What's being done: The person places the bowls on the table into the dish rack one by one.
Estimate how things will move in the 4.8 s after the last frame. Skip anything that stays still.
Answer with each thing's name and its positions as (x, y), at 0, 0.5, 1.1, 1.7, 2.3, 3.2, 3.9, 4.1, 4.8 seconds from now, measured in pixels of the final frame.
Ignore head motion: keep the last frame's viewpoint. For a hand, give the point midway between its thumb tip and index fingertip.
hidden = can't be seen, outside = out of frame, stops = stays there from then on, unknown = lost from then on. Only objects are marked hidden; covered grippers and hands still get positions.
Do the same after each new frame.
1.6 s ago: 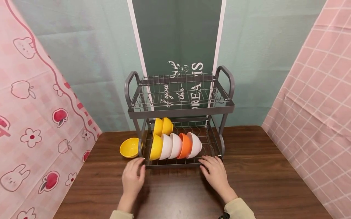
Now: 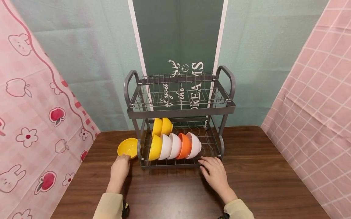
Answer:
yellow bowl: (128, 148) (127, 151) (125, 151) (120, 147) (126, 142) (165, 146) (182, 151) (184, 152) (186, 150)
left hand: (131, 160) (129, 162) (127, 162) (123, 157) (129, 156) (167, 162) (187, 169) (188, 170) (190, 168)
right hand: (204, 166) (204, 166) (203, 166) (203, 166) (203, 166) (194, 150) (195, 150) stops

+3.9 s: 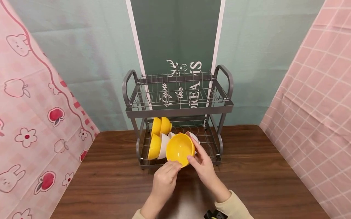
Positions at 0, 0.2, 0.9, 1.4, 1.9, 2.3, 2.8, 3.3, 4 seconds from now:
yellow bowl: (180, 150) (182, 151) (185, 149) (203, 139) (209, 140) (207, 144) (204, 144) (201, 144) (201, 144)
right hand: (193, 149) (194, 150) (195, 149) (212, 140) (212, 141) (208, 144) (206, 144) stops

